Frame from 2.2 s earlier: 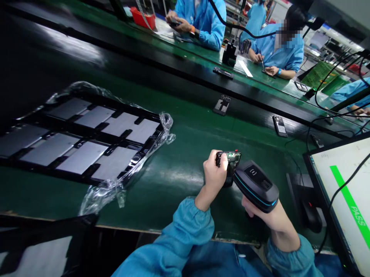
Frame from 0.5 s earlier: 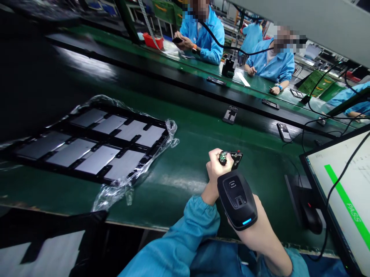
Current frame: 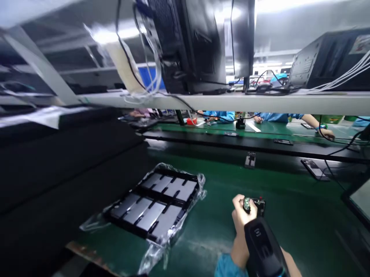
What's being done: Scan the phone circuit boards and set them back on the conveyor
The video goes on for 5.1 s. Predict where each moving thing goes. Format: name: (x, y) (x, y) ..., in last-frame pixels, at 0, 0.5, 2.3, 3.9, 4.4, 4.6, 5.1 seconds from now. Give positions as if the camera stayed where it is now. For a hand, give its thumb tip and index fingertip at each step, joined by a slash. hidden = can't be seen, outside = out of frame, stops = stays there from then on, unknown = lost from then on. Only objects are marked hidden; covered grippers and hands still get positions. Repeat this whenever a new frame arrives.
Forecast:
black handheld barcode scanner: (264, 248) (272, 257) (271, 222) (340, 241) (336, 240) (304, 227) (299, 254)
black phone with exposed circuit board: (256, 206) (260, 209) (272, 261) hidden (299, 170) stops
black phone with exposed circuit board: (250, 160) (250, 160) (250, 160) (250, 160) (237, 171) (227, 178) (237, 193)
flat silver phone battery: (162, 184) (162, 184) (240, 197) hidden (300, 172) stops
left hand: (249, 199)/(244, 196) (254, 198)/(245, 193) (244, 186)/(240, 180) unknown
right hand: (262, 261)/(253, 245) (267, 269)/(262, 247) (272, 243)/(267, 235) (334, 242)/(322, 232) (334, 260)/(315, 245) (310, 258)/(303, 253) outside

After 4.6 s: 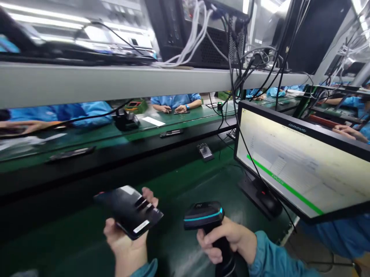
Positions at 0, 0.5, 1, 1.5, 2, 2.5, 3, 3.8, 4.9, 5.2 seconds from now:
black handheld barcode scanner: (204, 215) (195, 260) outside outside outside outside (172, 272) (185, 240) (171, 230) (166, 238)
black phone with exposed circuit board: (129, 211) (123, 251) (131, 264) (140, 261) (140, 243) (146, 257) (152, 257) (159, 252) outside outside
left hand: (109, 218)/(133, 193) (108, 260)/(128, 221) (129, 246)/(140, 232) (126, 247)/(133, 251) (119, 252)/(133, 255) (121, 257)/(130, 256) (124, 262)/(125, 261) (147, 248)/(126, 237) unknown
right hand: (209, 246)/(206, 244) outside outside outside outside outside outside outside/(173, 260) (167, 263)/(164, 253) (165, 273)/(165, 261)

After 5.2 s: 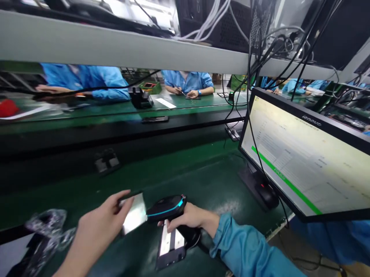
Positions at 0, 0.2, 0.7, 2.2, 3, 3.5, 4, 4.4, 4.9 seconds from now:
black handheld barcode scanner: (167, 207) (164, 211) (179, 189) (170, 205) (163, 244) (166, 237) (140, 257) (155, 230) (163, 228)
black phone with exposed circuit board: (172, 244) (172, 244) (173, 233) (152, 153) stops
black phone with exposed circuit board: (107, 162) (107, 162) (107, 162) (129, 186) (162, 207) (165, 211) (163, 201) (164, 213) (166, 212)
flat silver phone battery: hidden (132, 206) (164, 238) (152, 155) stops
right hand: (163, 236)/(165, 226) (164, 236)/(162, 227) (177, 201)/(171, 198) (173, 230)/(171, 230) outside/(162, 264) (152, 269)/(163, 256) outside (132, 273)/(143, 266) (141, 272)/(155, 267)

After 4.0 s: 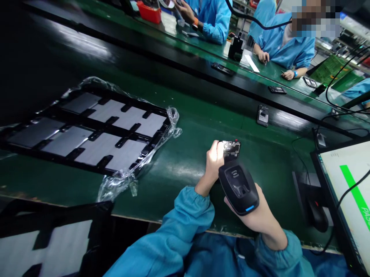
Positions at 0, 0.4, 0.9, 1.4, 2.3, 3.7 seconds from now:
black handheld barcode scanner: (238, 188) (258, 180) (267, 185) (269, 190) (268, 192) (245, 211)
black phone with exposed circuit board: (230, 152) (228, 161) (231, 162) (231, 161) (235, 159) (237, 158)
left hand: (221, 143)/(222, 152) (222, 144)/(220, 152) (223, 149)/(223, 154) (224, 151)/(224, 155) (230, 156)/(230, 158) (232, 155)/(227, 154)
right hand: (229, 203)/(231, 196) (241, 197)/(240, 195) (250, 202)/(251, 205) (252, 208)/(253, 213) (250, 210)/(251, 217) (235, 231)/(244, 233)

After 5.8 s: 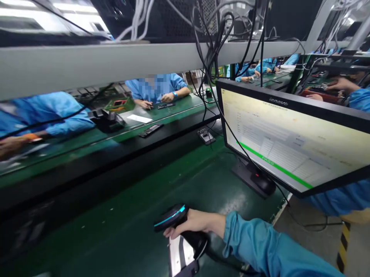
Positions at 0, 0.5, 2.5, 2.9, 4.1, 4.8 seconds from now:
black handheld barcode scanner: (171, 218) (173, 221) hidden (178, 203) hidden (176, 263)
black phone with exposed circuit board: (29, 233) (29, 233) (75, 201) (67, 226) (168, 226) (168, 233)
flat silver phone battery: hidden (127, 227) (173, 159) stops

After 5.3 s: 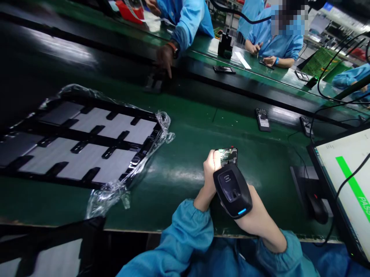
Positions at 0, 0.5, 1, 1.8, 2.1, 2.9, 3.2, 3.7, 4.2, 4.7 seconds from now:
black handheld barcode scanner: (232, 190) (236, 188) (250, 189) (271, 196) (276, 199) (284, 204) (286, 206) (292, 208) (290, 202) (271, 161)
black phone with exposed circuit board: (227, 159) (228, 158) (227, 164) (236, 171) (242, 168) (245, 170) (244, 170) (244, 169) (244, 168) (231, 172)
left hand: (218, 151)/(220, 161) (219, 152)/(221, 162) (221, 153)/(221, 162) (229, 160)/(227, 160) (237, 164)/(233, 163) (241, 169)/(239, 166) (238, 168)/(237, 164) (238, 165)/(236, 162) (239, 156)/(238, 155) (239, 157)/(239, 158)
right hand: (230, 207)/(226, 193) (229, 203)/(232, 197) (235, 205)/(237, 196) (256, 216)/(257, 219) (260, 222)/(260, 223) (266, 226)/(270, 236) (269, 229)/(272, 238) (275, 231)/(276, 236) (275, 219)/(275, 222) (271, 175)/(265, 170)

